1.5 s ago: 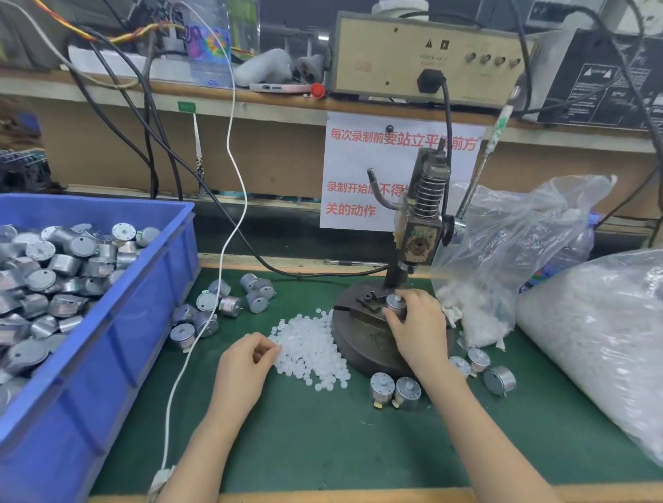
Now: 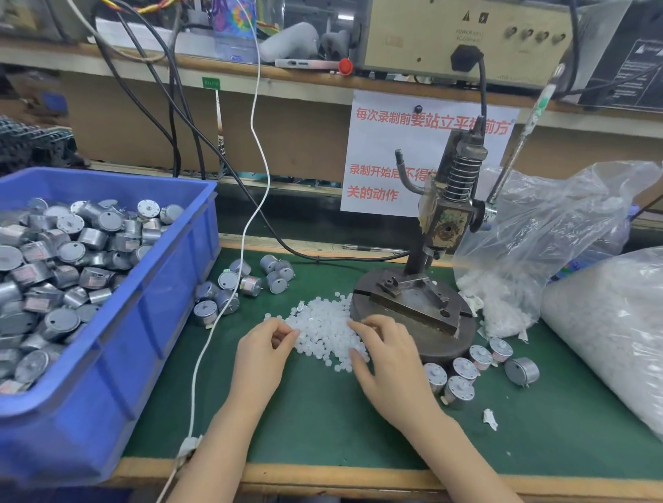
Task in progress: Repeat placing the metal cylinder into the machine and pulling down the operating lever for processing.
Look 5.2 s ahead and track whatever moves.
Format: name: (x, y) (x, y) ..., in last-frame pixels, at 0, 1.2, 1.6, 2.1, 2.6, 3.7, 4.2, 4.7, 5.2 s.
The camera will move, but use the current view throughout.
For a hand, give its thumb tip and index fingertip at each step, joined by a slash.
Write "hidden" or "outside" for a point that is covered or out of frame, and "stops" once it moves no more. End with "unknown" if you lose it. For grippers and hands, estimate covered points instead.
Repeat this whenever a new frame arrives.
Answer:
small silver cylindrical motor: (277, 283) (300, 287) (318, 353) (310, 363) (306, 363) (288, 355) (329, 337) (403, 312) (421, 290)
left hand: (294, 333)/(292, 340) (294, 349)/(298, 358) (292, 348)/(295, 356) (291, 347)/(296, 356) (292, 347)/(296, 356) (276, 335)/(284, 358) (279, 338)/(289, 358) stops
right hand: (354, 357)/(352, 326) (300, 280)/(293, 276) (317, 338)/(310, 344) (312, 345)/(298, 337) (301, 351)/(296, 327) (286, 359)/(288, 324) (319, 350)/(311, 320) (378, 312)/(395, 299) (412, 288)/(420, 279)

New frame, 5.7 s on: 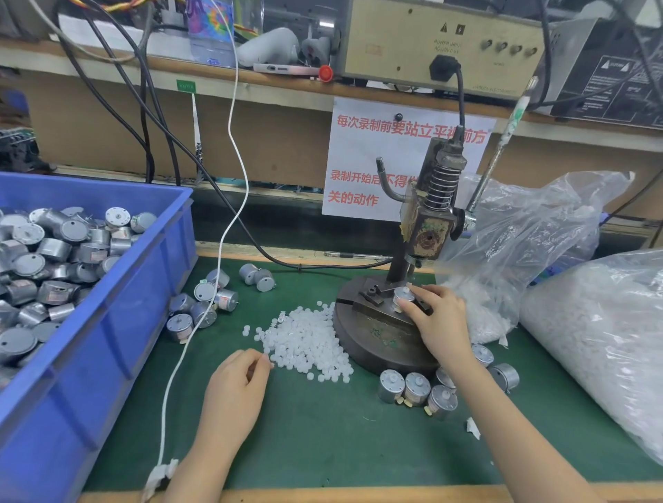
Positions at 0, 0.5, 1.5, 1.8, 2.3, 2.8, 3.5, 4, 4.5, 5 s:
small silver cylindrical motor: (403, 299) (402, 297) (402, 297) (402, 297) (394, 311) (369, 383) (378, 381) stops
small silver cylindrical motor: (263, 280) (263, 280) (263, 280) (263, 280) (263, 280) (263, 280) (263, 280) (259, 279) (266, 293) (305, 365)
metal press lever with green and white tape: (501, 147) (501, 147) (552, 191) (502, 143) stops
left hand: (262, 354)/(269, 371) (262, 356)/(270, 370) (265, 357)/(274, 371) (265, 358)/(272, 373) (264, 359)/(271, 373) (265, 360)/(271, 365) (279, 356)/(278, 342) (276, 360)/(275, 359) (275, 364)/(270, 372) (285, 369)/(277, 378)
right hand: (399, 299)/(407, 286) (454, 278)/(452, 248) (492, 203)/(502, 192) (413, 287)/(410, 278) (381, 311)/(391, 285) (360, 399)/(361, 374) (277, 307)/(282, 276) (253, 284)/(262, 269) (254, 296)/(267, 284) (295, 359)/(296, 343)

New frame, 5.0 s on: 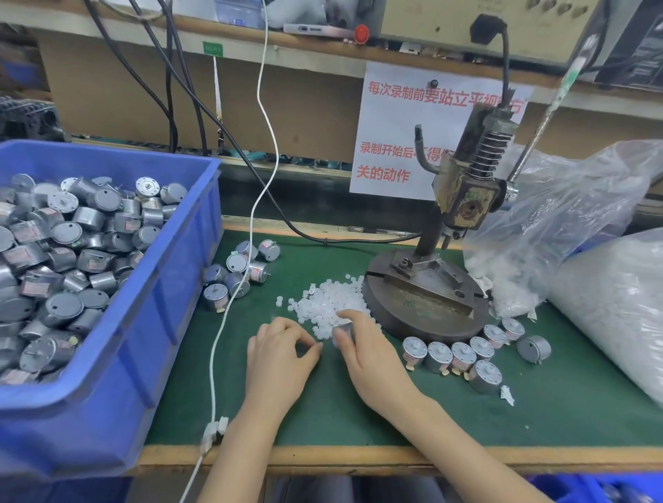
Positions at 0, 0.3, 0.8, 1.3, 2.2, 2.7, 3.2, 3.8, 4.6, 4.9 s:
small silver cylindrical motor: (343, 333) (336, 335) (321, 340) (318, 342) (320, 337) (332, 334) (331, 331) (413, 286) (434, 267) (436, 268)
left hand: (321, 337)/(315, 345) (318, 335)/(318, 347) (299, 322)/(309, 336) (298, 322)/(304, 339) (289, 321)/(302, 334) (340, 350)/(331, 334) (335, 344)/(338, 335) (321, 333)/(325, 340) (312, 333)/(318, 310) (309, 333)/(317, 312)
right hand: (333, 327)/(332, 312) (328, 327)/(324, 312) (320, 330)/(307, 305) (313, 333)/(304, 304) (311, 333)/(303, 304) (333, 316)/(323, 320) (341, 348)/(323, 309) (397, 291)/(405, 275) (421, 267)/(442, 247) (432, 256)/(463, 227)

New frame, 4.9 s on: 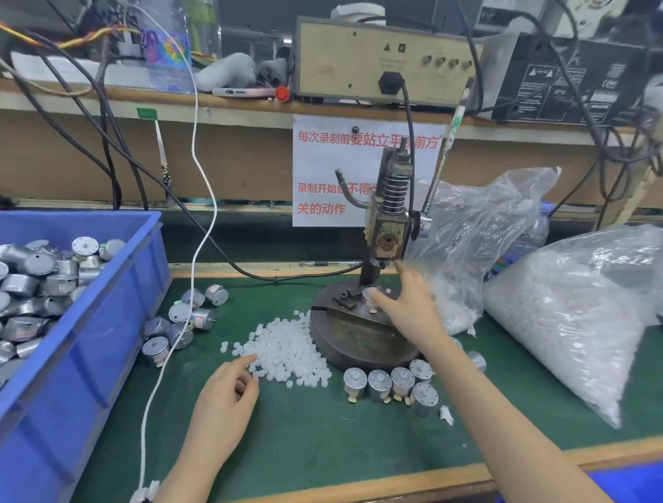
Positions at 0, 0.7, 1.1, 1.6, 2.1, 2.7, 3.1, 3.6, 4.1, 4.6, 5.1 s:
small silver cylindrical motor: (371, 298) (372, 298) (372, 298) (372, 298) (370, 303) (336, 388) (341, 386) (365, 388) hidden hidden hidden
metal press lever with green and white tape: (448, 144) (447, 147) (474, 161) (447, 150) stops
left hand: (253, 377)/(260, 354) (251, 380)/(264, 365) (255, 381)/(265, 367) (268, 387)/(273, 378) (271, 383)/(275, 373) (270, 383)/(275, 377) (270, 385)/(275, 379) (275, 389)/(274, 389) (273, 384)/(271, 385) (274, 376)/(271, 379) (263, 369)/(266, 371)
right hand: (367, 287)/(395, 255) (412, 222)/(446, 196) (453, 155)/(450, 163) (434, 247)/(440, 230) (363, 299)/(376, 290) (328, 405)/(339, 382) (339, 400)/(352, 383) (360, 406)/(371, 383) (302, 350)/(306, 338) (221, 304)/(218, 276) (213, 296)/(217, 284)

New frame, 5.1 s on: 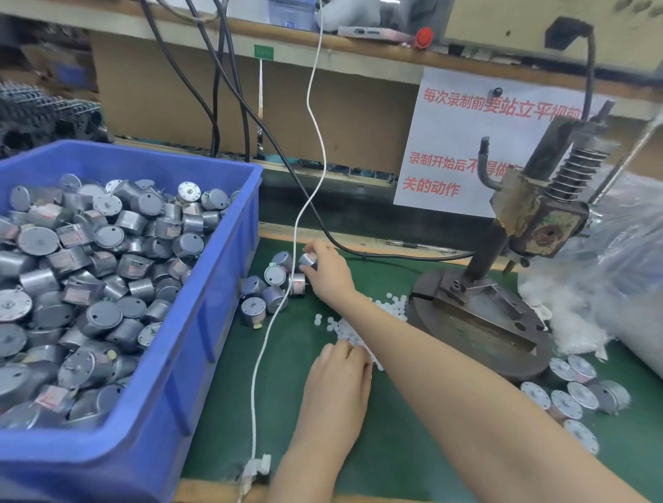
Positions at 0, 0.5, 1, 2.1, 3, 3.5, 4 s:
small silver cylindrical motor: (309, 261) (387, 321) (386, 369) (375, 372) (386, 368) (411, 356) (496, 311)
left hand: (366, 354)/(366, 355) (369, 360)/(372, 360) (378, 378)/(377, 382) (342, 368)/(365, 368) (346, 361)/(366, 365) (346, 364)/(367, 369) (345, 365)/(369, 370)
right hand: (303, 263)/(306, 251) (374, 310)/(378, 295) (381, 360)/(378, 324) (367, 371)/(363, 326) (367, 366)/(369, 338) (391, 365)/(426, 367) (476, 314)/(494, 288)

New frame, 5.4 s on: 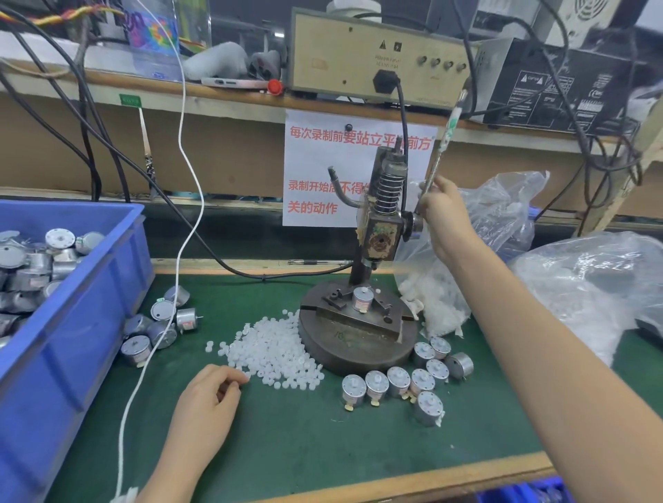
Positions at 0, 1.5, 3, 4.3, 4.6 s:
small silver cylindrical motor: (363, 299) (348, 338) hidden (346, 392) (346, 392)
small silver cylindrical motor: (186, 319) (186, 319) (186, 319) (272, 359) (261, 372)
left hand: (232, 385)/(250, 386) (233, 384)/(251, 385) (244, 374)/(240, 370) (256, 381)/(256, 375) (253, 379)/(256, 374)
right hand: (419, 207)/(428, 178) (337, 346)/(344, 323) (201, 326)/(198, 304) (261, 361)/(265, 331) (256, 368)/(256, 336)

